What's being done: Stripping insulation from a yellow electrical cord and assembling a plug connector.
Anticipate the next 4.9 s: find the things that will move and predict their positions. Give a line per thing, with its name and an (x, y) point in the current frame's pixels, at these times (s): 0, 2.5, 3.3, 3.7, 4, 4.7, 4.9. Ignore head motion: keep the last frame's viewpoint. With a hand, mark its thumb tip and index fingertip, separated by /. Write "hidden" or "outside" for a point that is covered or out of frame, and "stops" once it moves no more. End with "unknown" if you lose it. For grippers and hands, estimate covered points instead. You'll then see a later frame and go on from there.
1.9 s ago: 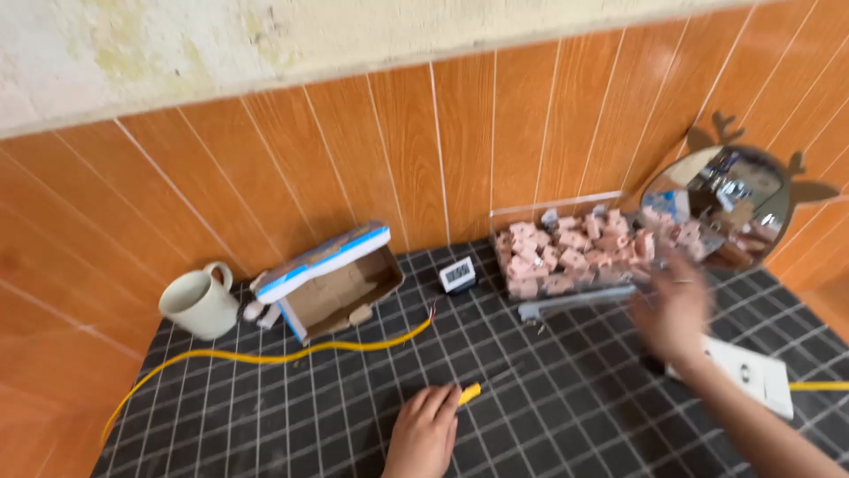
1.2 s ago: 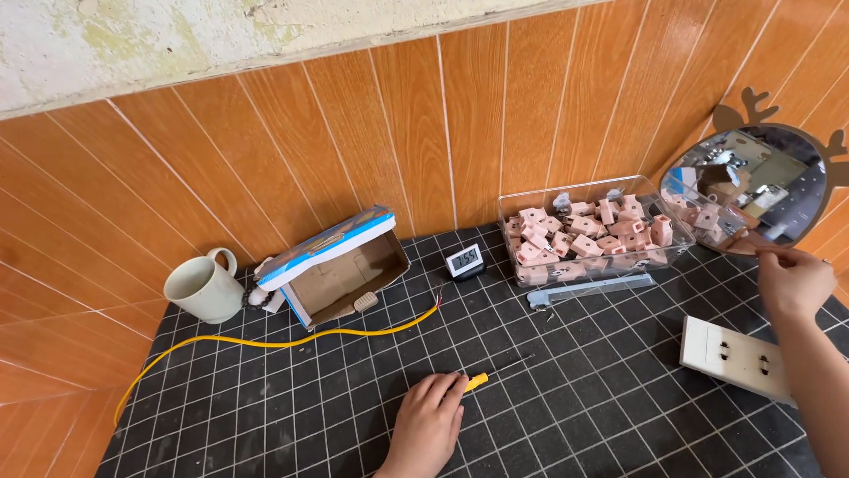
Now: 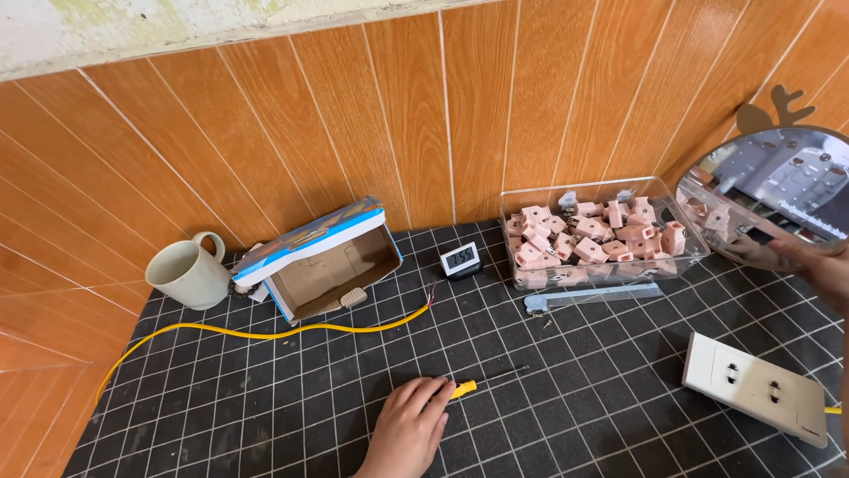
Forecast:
yellow-handled screwdriver: (467, 388) (467, 388) (467, 388) (467, 388) (451, 401) (429, 390) (430, 394)
pink plug casing: hidden hidden (536, 232) (524, 269) (504, 381) (511, 369) (513, 372)
left hand: (444, 420)/(454, 388) (448, 414)/(455, 382) (444, 418)/(452, 385) (445, 415)/(449, 384) (443, 415)/(441, 404) (431, 402)/(431, 384) (434, 407)/(432, 379)
right hand: (777, 244)/(778, 233) outside (528, 227)/(558, 246) (542, 266)/(538, 269) (498, 390)/(491, 378) (511, 364)/(483, 367) (525, 356)/(486, 362)

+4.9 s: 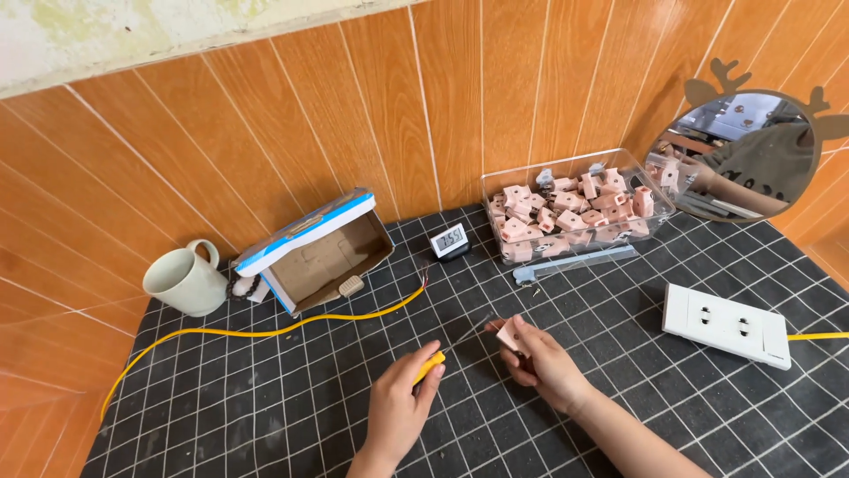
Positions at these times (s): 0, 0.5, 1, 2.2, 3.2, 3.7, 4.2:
yellow-handled screwdriver: (435, 360) (399, 340) (394, 348) (405, 352) (419, 356) (409, 368) (410, 369)
pink plug casing: (509, 333) (515, 326) (506, 336) (502, 340) (487, 333) (496, 338) (479, 360)
left hand: (440, 370)/(436, 345) (407, 349)/(397, 334) (401, 349)/(392, 342) (410, 354)/(403, 346) (426, 362)/(420, 347) (418, 364)/(412, 361) (417, 365)/(410, 362)
right hand: (519, 317)/(484, 329) (527, 316)/(499, 309) (513, 327)/(490, 320) (503, 333)/(488, 324) (487, 344)/(486, 330) (500, 346)/(479, 333) (482, 367)/(474, 357)

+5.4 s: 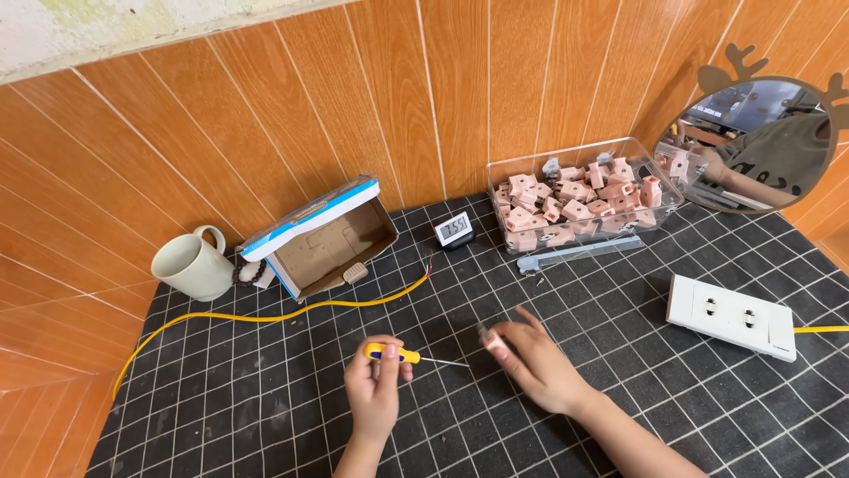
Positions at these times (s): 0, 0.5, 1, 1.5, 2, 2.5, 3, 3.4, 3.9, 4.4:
yellow-handled screwdriver: (410, 356) (439, 366) (456, 372) (455, 368) (456, 371) (458, 373) stops
pink plug casing: (494, 343) (524, 324) (520, 329) (523, 328) (526, 325) (523, 327) (521, 329) (521, 323) stops
left hand: (394, 348)/(402, 348) (439, 380)/(439, 364) (454, 382)/(455, 359) (456, 381)/(453, 355) (455, 382)/(452, 355) (457, 383)/(457, 359) (454, 381)/(459, 359) (463, 383)/(466, 359) (452, 376)/(471, 372) (462, 384)/(459, 356)
right hand: (497, 346)/(485, 337) (542, 310)/(501, 311) (524, 329)/(503, 314) (539, 308)/(499, 310) (538, 306)/(500, 304) (537, 310)/(502, 306) (532, 316)/(502, 310) (526, 321)/(503, 319) (515, 330)/(499, 305) (520, 318)/(501, 327)

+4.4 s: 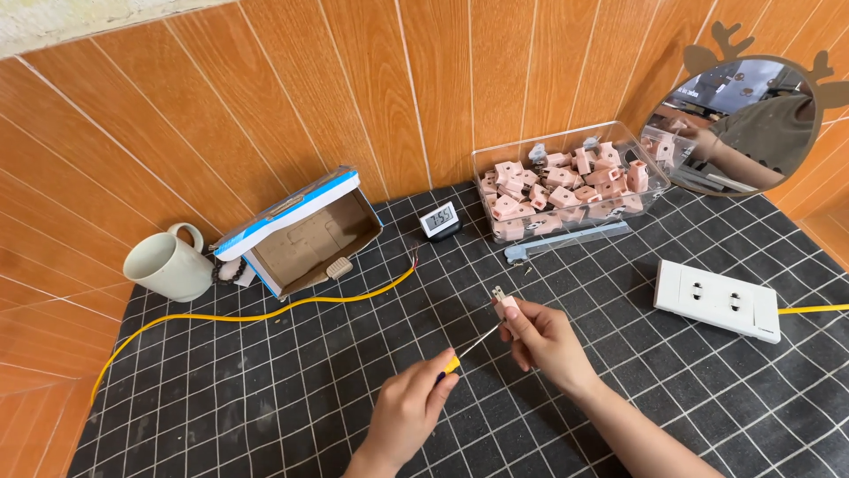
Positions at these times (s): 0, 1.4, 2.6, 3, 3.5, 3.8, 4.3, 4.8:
yellow-handled screwdriver: (452, 364) (441, 355) (433, 347) (435, 350) (436, 348) (438, 336) stops
left hand: (452, 379)/(448, 350) (426, 347)/(448, 349) (438, 352)/(438, 333) (421, 335)/(440, 352) (420, 339)/(439, 348) (431, 344)/(440, 333) (436, 354)/(445, 333) (432, 354)/(434, 324)
right hand: (509, 310)/(491, 318) (508, 316)/(495, 293) (500, 319)/(488, 301) (500, 314)/(491, 293) (499, 317)/(493, 296) (499, 314)/(494, 296) (497, 310)/(495, 291) (498, 312)/(486, 298)

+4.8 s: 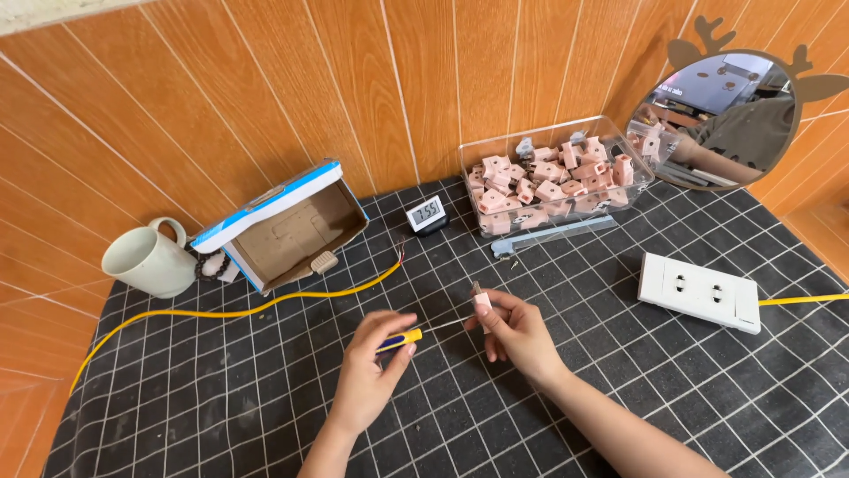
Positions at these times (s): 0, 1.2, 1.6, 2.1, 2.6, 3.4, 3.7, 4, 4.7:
left hand: (413, 350)/(416, 319) (410, 349)/(412, 338) (411, 348)/(413, 337) (411, 348)/(413, 336) (425, 355)/(421, 340) (414, 359)/(416, 343) (410, 369)/(421, 348) (413, 373)/(429, 349) (392, 334)/(411, 343)
right hand: (481, 308)/(471, 294) (476, 323)/(471, 286) (475, 321)/(472, 288) (473, 321)/(476, 283) (474, 325)/(474, 290) (496, 310)/(470, 291) (495, 310)/(471, 292) (491, 309)/(472, 293) (483, 321)/(472, 297)

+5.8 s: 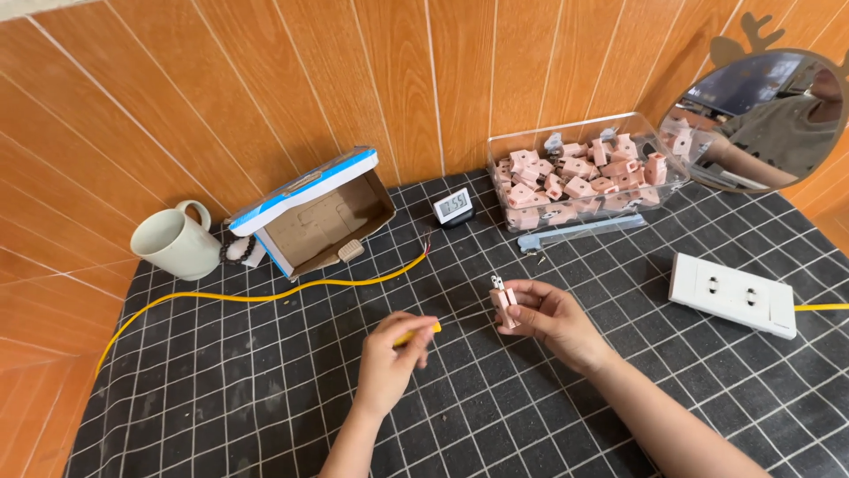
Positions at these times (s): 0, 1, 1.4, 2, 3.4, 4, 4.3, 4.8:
pink plug casing: (504, 307) (505, 318) (513, 325) (500, 330) (548, 357) (557, 318) (607, 269) (598, 282)
pink plug casing half: hidden hidden hidden (519, 320) (557, 293) stops
right hand: (513, 312)/(500, 287) (514, 312)/(504, 299) (523, 307)/(507, 308) (508, 340)/(502, 311) (549, 293)/(564, 266) (558, 331)/(552, 316) (607, 266)/(602, 264) (545, 346)/(537, 332)

